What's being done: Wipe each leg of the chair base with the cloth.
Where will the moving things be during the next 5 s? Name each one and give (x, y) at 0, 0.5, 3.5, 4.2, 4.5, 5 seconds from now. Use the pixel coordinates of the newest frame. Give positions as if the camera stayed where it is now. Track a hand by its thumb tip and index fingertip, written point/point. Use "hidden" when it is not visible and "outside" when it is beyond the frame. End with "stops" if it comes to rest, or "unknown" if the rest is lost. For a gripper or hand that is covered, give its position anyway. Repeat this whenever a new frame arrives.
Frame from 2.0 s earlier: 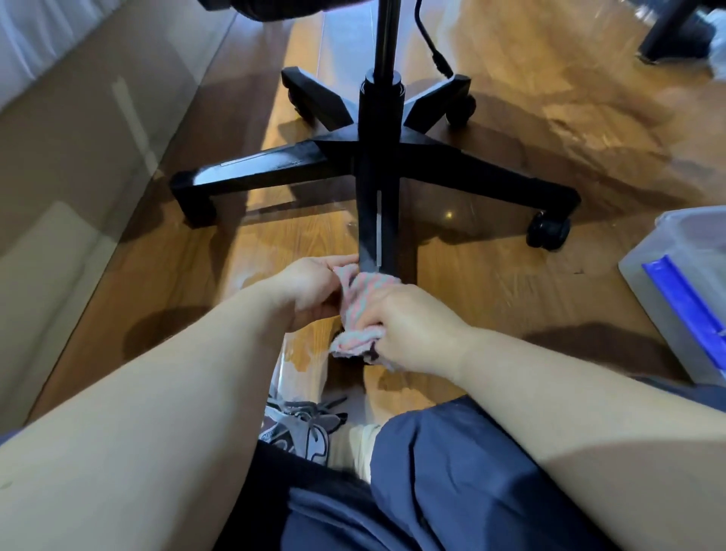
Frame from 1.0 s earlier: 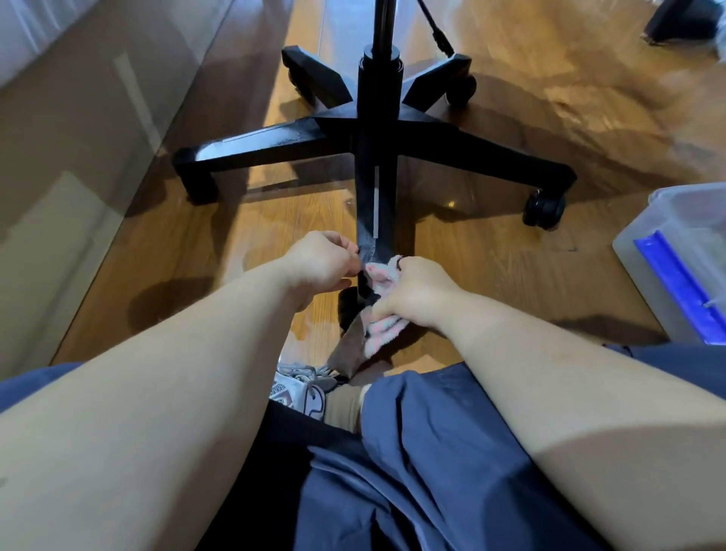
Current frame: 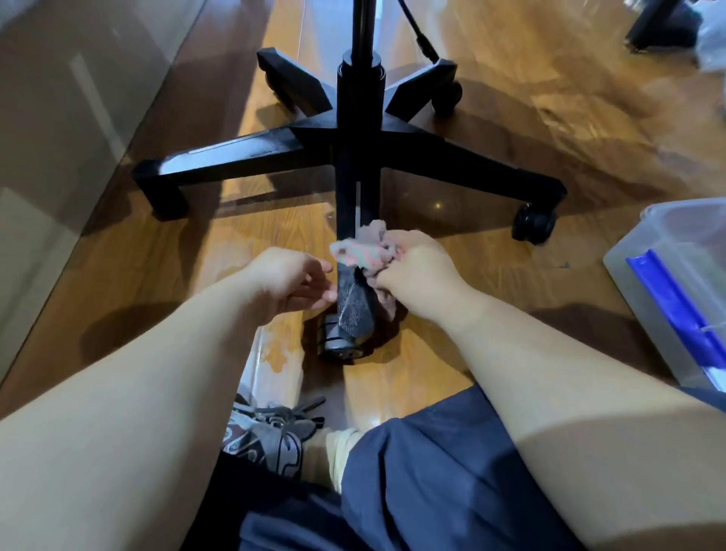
pink and grey striped cloth: (368, 255) (356, 200) (354, 216) (365, 184) (355, 214) (373, 272)
left hand: (314, 277)/(329, 273) (346, 196)/(343, 174) (354, 242)/(339, 225) (362, 214)/(375, 203) (339, 193)/(344, 190) (355, 259)/(359, 291)
right hand: (375, 279)/(377, 279) (369, 201)/(367, 189) (390, 202)/(376, 203) (407, 204)/(377, 209) (406, 206)/(379, 211) (402, 210)/(384, 218)

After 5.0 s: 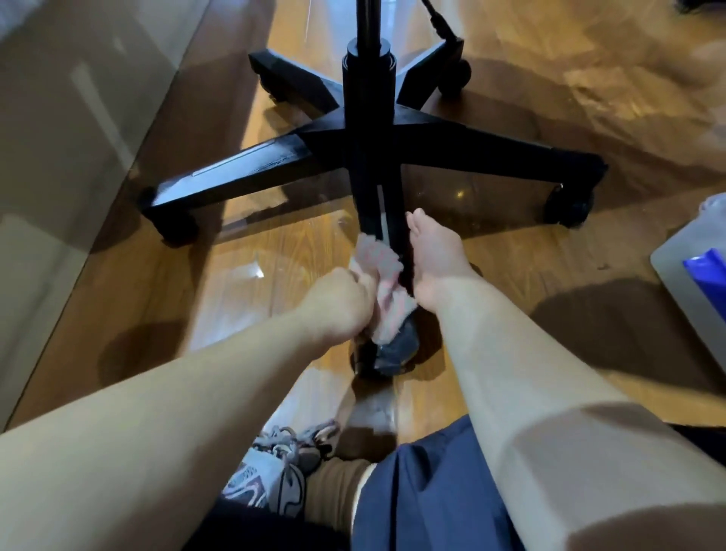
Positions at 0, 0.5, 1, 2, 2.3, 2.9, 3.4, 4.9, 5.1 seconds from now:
pink and grey striped cloth: (382, 286) (406, 303) (415, 327) (406, 320) (418, 251) (445, 318) (415, 189) (423, 190) (442, 276)
left hand: (363, 271)/(368, 308) (416, 335)/(409, 329) (449, 351)/(388, 356) (375, 325)/(378, 301) (370, 272)/(390, 236) (365, 258)/(375, 242) (369, 243)/(372, 212) (380, 222)/(364, 195) (381, 222)/(365, 196)
right hand: (414, 214)/(395, 223) (436, 240)/(421, 250) (434, 265)/(427, 272) (434, 262)/(429, 275) (443, 258)/(428, 242) (445, 303)/(446, 298) (409, 196)/(398, 199) (421, 211)/(413, 184) (452, 292)/(431, 288)

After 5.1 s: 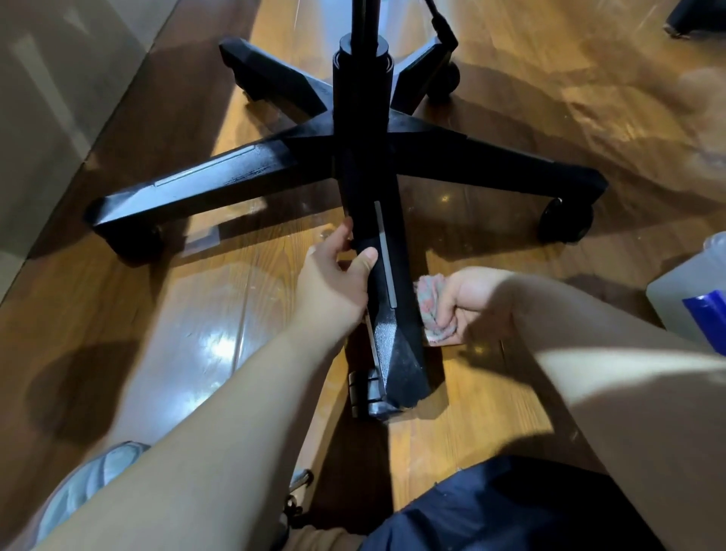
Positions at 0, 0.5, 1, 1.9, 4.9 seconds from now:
pink and grey striped cloth: (433, 308) (436, 318) (362, 197) (352, 268) (359, 431)
left hand: (368, 246)/(351, 215) (375, 244)/(355, 211) (385, 202)/(392, 210) (352, 250)/(366, 250) (388, 422)/(373, 442)
right hand: (443, 326)/(421, 321) (424, 334)/(415, 327) (392, 261)/(359, 230) (378, 223)/(381, 173) unknown

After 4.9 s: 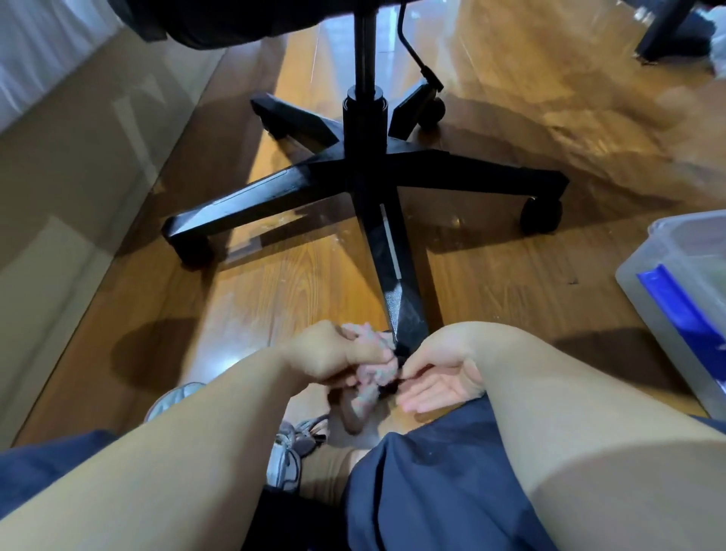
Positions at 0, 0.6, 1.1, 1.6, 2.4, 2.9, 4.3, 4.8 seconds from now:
pink and grey striped cloth: (368, 369) (396, 252) (416, 173) (371, 47) (356, 65) (399, 114) (381, 142) (378, 113)

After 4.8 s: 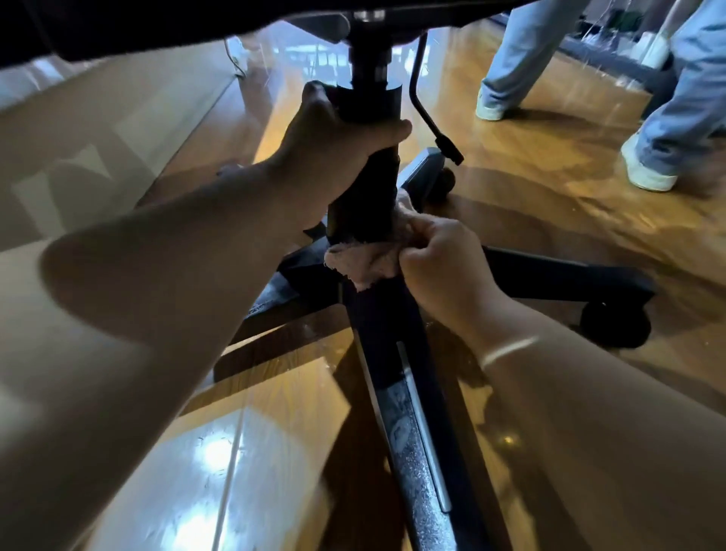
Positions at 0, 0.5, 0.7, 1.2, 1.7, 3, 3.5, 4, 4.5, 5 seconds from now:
pink and grey striped cloth: (386, 201) (381, 156) (373, 149) (377, 194) (433, 254) hidden hidden (412, 80) (405, 112) (396, 103)
black wheeled office chair: (369, 266) (369, 260) (372, 260) (376, 263) (370, 272) (339, 252) (335, 250) stops

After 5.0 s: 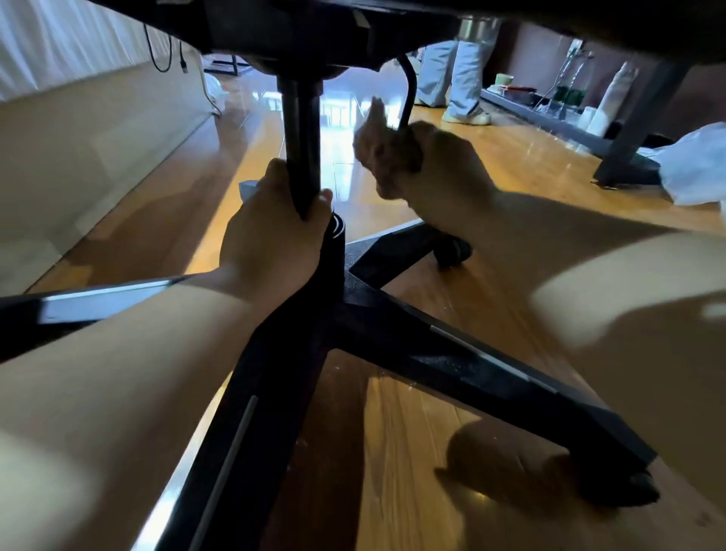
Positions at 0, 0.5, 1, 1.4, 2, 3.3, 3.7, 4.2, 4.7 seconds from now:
pink and grey striped cloth: (383, 150) (464, 233) (465, 231) (461, 237) (451, 285) outside outside outside outside
left hand: (322, 187)/(299, 186) (321, 187)/(298, 178) (322, 187)/(299, 186) (320, 187)/(296, 182) (375, 247)/(335, 220) outside outside unknown
right hand: (386, 159)/(394, 163) (468, 211)/(458, 219) (467, 217)/(477, 214) (452, 213)/(435, 232) (478, 267)/(447, 256) unknown

